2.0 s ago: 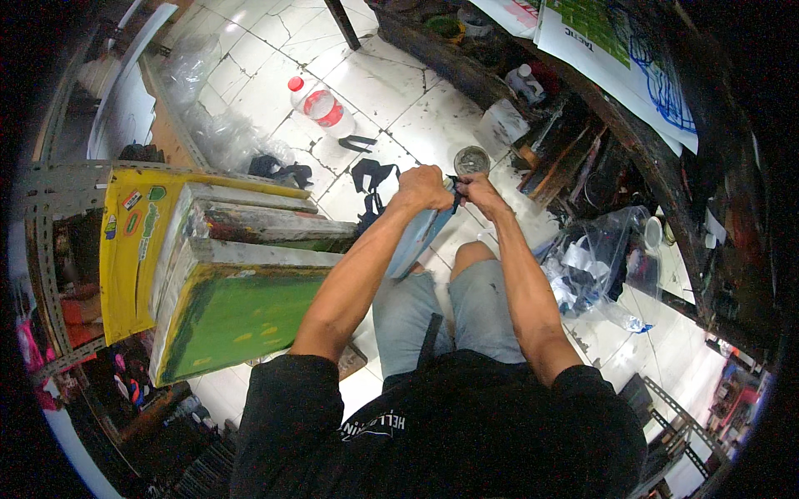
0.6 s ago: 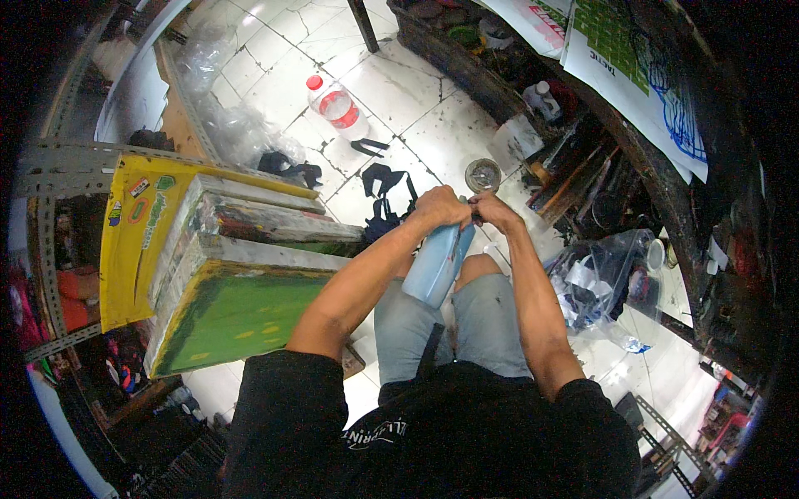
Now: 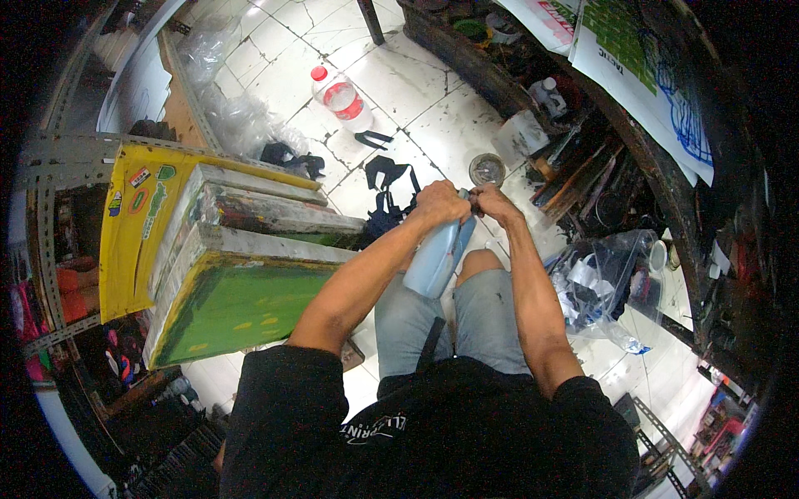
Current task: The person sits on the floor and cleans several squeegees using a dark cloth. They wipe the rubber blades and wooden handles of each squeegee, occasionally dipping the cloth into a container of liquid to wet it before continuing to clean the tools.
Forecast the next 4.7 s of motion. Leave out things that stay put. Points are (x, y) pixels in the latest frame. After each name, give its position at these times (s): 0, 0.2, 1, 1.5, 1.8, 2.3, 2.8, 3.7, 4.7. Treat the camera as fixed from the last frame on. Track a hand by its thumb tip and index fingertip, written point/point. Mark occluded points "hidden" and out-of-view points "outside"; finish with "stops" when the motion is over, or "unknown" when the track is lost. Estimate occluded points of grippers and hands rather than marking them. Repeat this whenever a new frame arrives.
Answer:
light blue plastic bottle: (439, 252) (446, 196) (355, 185) stops
dark navy cloth: (476, 203) (456, 165) (507, 197) (563, 241) (589, 269) (596, 261) (540, 240) (461, 191) (504, 207)
wooden squeegee with orange blade: (583, 178) (583, 178) (583, 178) (583, 178) (583, 178) (545, 203) (438, 229) (493, 281) (541, 275)
left hand: (460, 217)/(446, 203) (450, 201)/(430, 186) (358, 192)/(318, 191) (518, 217)/(512, 221) (549, 206)/(548, 208) (470, 225)/(465, 215) (333, 201)/(332, 187) (353, 211)/(367, 187) (382, 205)/(397, 180)
right hand: (469, 198)/(469, 202) (464, 169)/(461, 166) (516, 203)/(510, 196) (565, 249)/(565, 242) (591, 280)/(591, 270) (602, 281)/(601, 267) (549, 255)/(557, 236) (489, 223)/(481, 205) (512, 227)/(517, 216)

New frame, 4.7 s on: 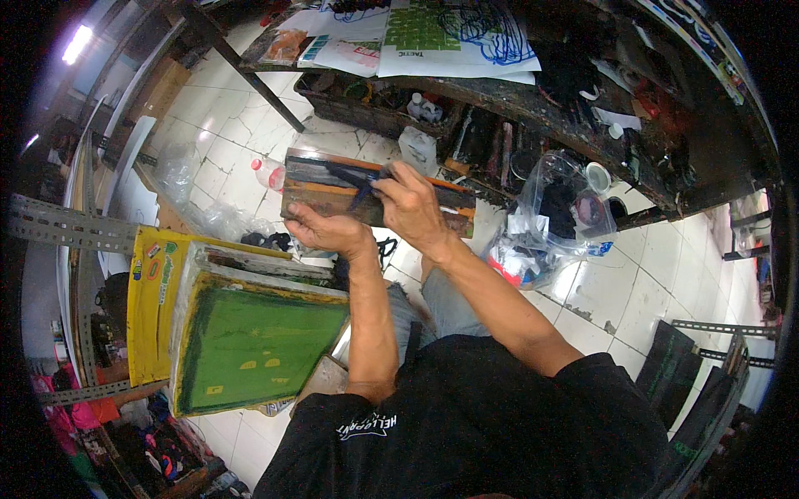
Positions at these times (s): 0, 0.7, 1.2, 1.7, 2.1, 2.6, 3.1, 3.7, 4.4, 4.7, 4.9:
dark navy cloth: (368, 181) (471, 188) (442, 187) (350, 171) (339, 173) (340, 144) (362, 185) (443, 184) (309, 142) (338, 171) (372, 180)
wooden squeegee with orange blade: (378, 193) (366, 198) (355, 201) (358, 195) (329, 187) (342, 191) (344, 197) (337, 202) (348, 202) (334, 205) (340, 206)
left hand: (290, 206)/(302, 196) (265, 223)/(276, 209) (277, 221)/(285, 209) (304, 199)/(317, 192) (298, 193)/(305, 188) (304, 196)/(311, 192) (280, 213)/(290, 204) (255, 225)/(265, 214) (293, 196)/(302, 187) (274, 209)/(288, 201) (269, 214)/(281, 202)
right hand: (384, 192)/(379, 182) (481, 195)/(478, 187) (451, 199)/(447, 184) (372, 183)/(361, 172) (365, 186)/(346, 181) (340, 155)/(337, 140) (375, 191)/(369, 181) (454, 196)/(453, 188) (332, 151)/(313, 143) (365, 180)/(350, 172) (398, 190)/(383, 183)

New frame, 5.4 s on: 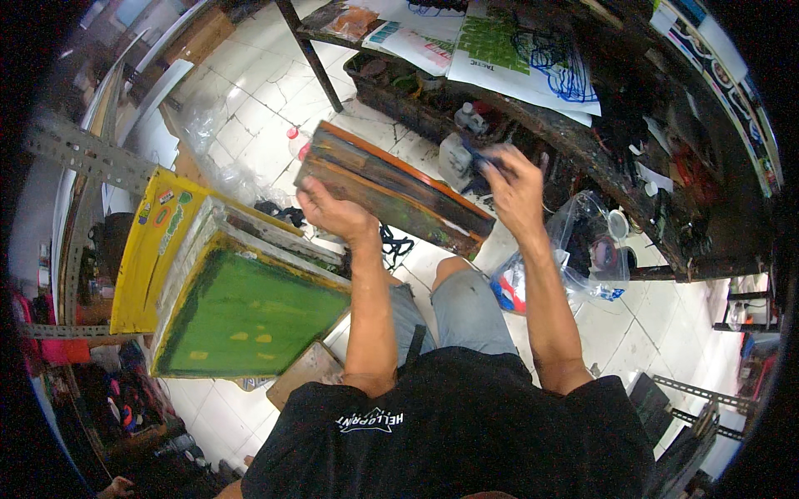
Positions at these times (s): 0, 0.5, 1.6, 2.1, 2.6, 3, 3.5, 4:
dark navy cloth: (484, 167) (405, 128) (524, 231) (525, 231) (500, 238) (516, 178) (495, 195) (479, 201)
wooden squeegee with orange blade: (393, 191) (416, 196) (413, 210) (415, 182) (426, 183) (432, 196) (398, 231) (400, 260)
left hand: (300, 182)/(312, 171) (338, 177)/(350, 167) (312, 186)/(325, 172) (314, 202)/(326, 167) (356, 197)/(366, 175) (359, 196)/(371, 173) (398, 196)/(408, 191) (446, 211)/(469, 210)
right hand: (482, 167)/(478, 158) (392, 141)/(393, 133) (518, 239)/(520, 231) (530, 226)/(525, 215) (507, 238)/(505, 226) (512, 185)/(513, 167) (498, 185)/(496, 179) (479, 193)/(470, 186)

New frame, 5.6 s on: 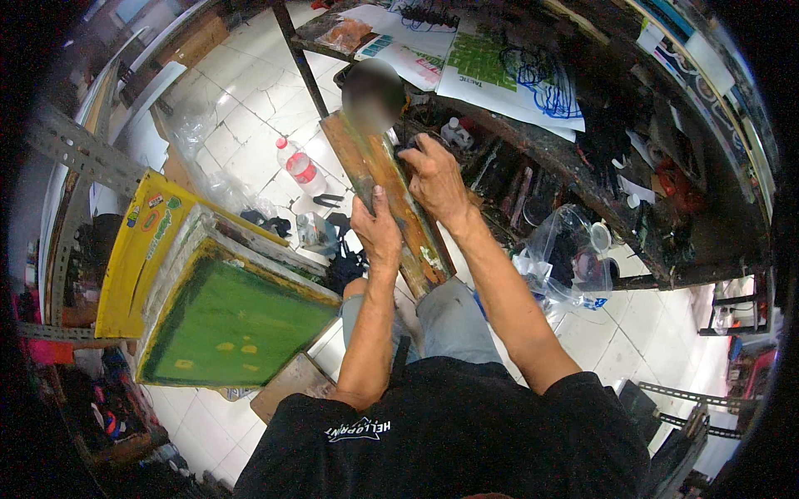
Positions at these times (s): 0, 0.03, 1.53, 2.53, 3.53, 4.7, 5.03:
dark navy cloth: (409, 150) (410, 154) (428, 130) (421, 192) (472, 252) (469, 217) (473, 217)
wooden squeegee with orange blade: (391, 193) (390, 195) (423, 201) (393, 203) (384, 201) (364, 208) (375, 201)
left hand: (379, 186)/(378, 194) (377, 187)/(378, 194) (406, 194)/(415, 200) (368, 194)/(378, 189) (342, 193)/(356, 185) (320, 202)/(330, 190) (330, 196)/(344, 182)
right hand: (417, 166)/(407, 152) (418, 171)/(408, 158) (426, 138)/(433, 117) (419, 194)/(424, 198) (477, 254)/(482, 256) (469, 222)/(468, 222) (470, 217)/(468, 217)

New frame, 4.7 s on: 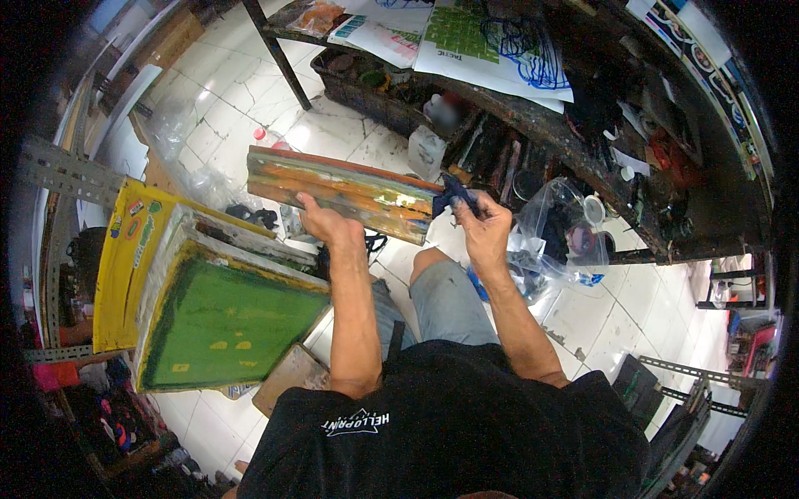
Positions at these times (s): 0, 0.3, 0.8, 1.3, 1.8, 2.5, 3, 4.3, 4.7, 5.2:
dark navy cloth: (454, 196) (458, 196) (450, 214) (431, 208) (425, 199) (379, 111) (384, 83) (397, 169) (428, 216) (462, 235)
wooden squeegee with orange blade: (346, 193) (357, 186) (352, 176) (360, 176) (381, 183) (387, 181) (390, 190) (373, 186) (361, 187) (357, 185)
left hand: (299, 192)/(310, 178) (310, 184)/(324, 168) (318, 174)/(327, 165) (335, 171)/(347, 163) (356, 169)/(367, 165) (362, 164)/(374, 169) (367, 172)/(382, 178) (342, 175)/(355, 171) (325, 178)/(337, 173) (311, 179)/(325, 169)
right hand: (454, 201)/(454, 201) (454, 196)/(453, 196) (461, 217)/(459, 199) (447, 217)/(447, 207) (437, 207)/(435, 197) (386, 111)/(388, 101) (393, 79)/(394, 73) (395, 170)/(401, 171) (427, 219)/(429, 213) (464, 236)/(463, 233)

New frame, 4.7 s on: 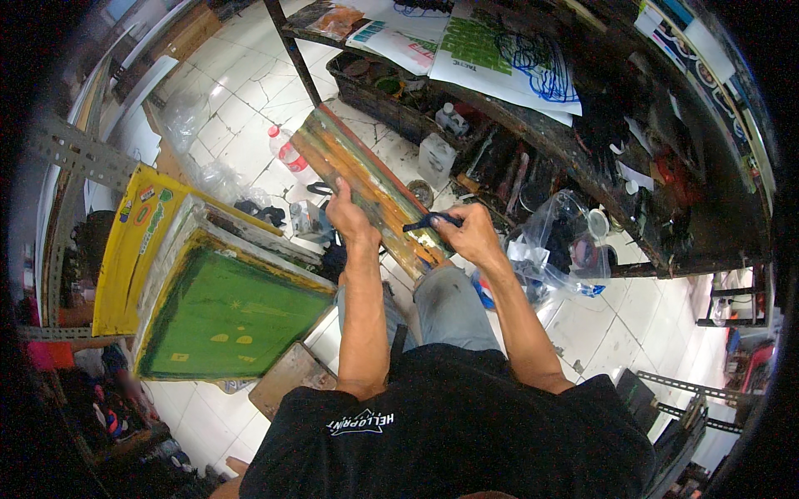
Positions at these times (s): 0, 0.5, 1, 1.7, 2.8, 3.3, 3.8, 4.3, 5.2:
dark navy cloth: (437, 221) (469, 242) (469, 227) (449, 247) (428, 100) (417, 104) (443, 99) (436, 101) (418, 198)
wooden squeegee with orange blade: (372, 190) (369, 187) (372, 192) (398, 200) (434, 215) (419, 219) (420, 212) (420, 217) (372, 194)
left hand: (338, 178)/(350, 174) (325, 179)/(338, 170) (330, 179)/(348, 165) (364, 175)/(389, 179) (412, 184)/(435, 191) (400, 183)/(421, 196) (400, 186)/(424, 195) (402, 190)/(423, 195) (335, 183)/(351, 175)
right hand: (436, 224)/(438, 219) (471, 242)/(470, 240) (456, 234)/(458, 223) (448, 254)/(454, 241) (428, 97)/(435, 94) (422, 110)/(417, 96) (429, 99)/(432, 99) (426, 101)/(434, 96) (422, 210)/(425, 204)

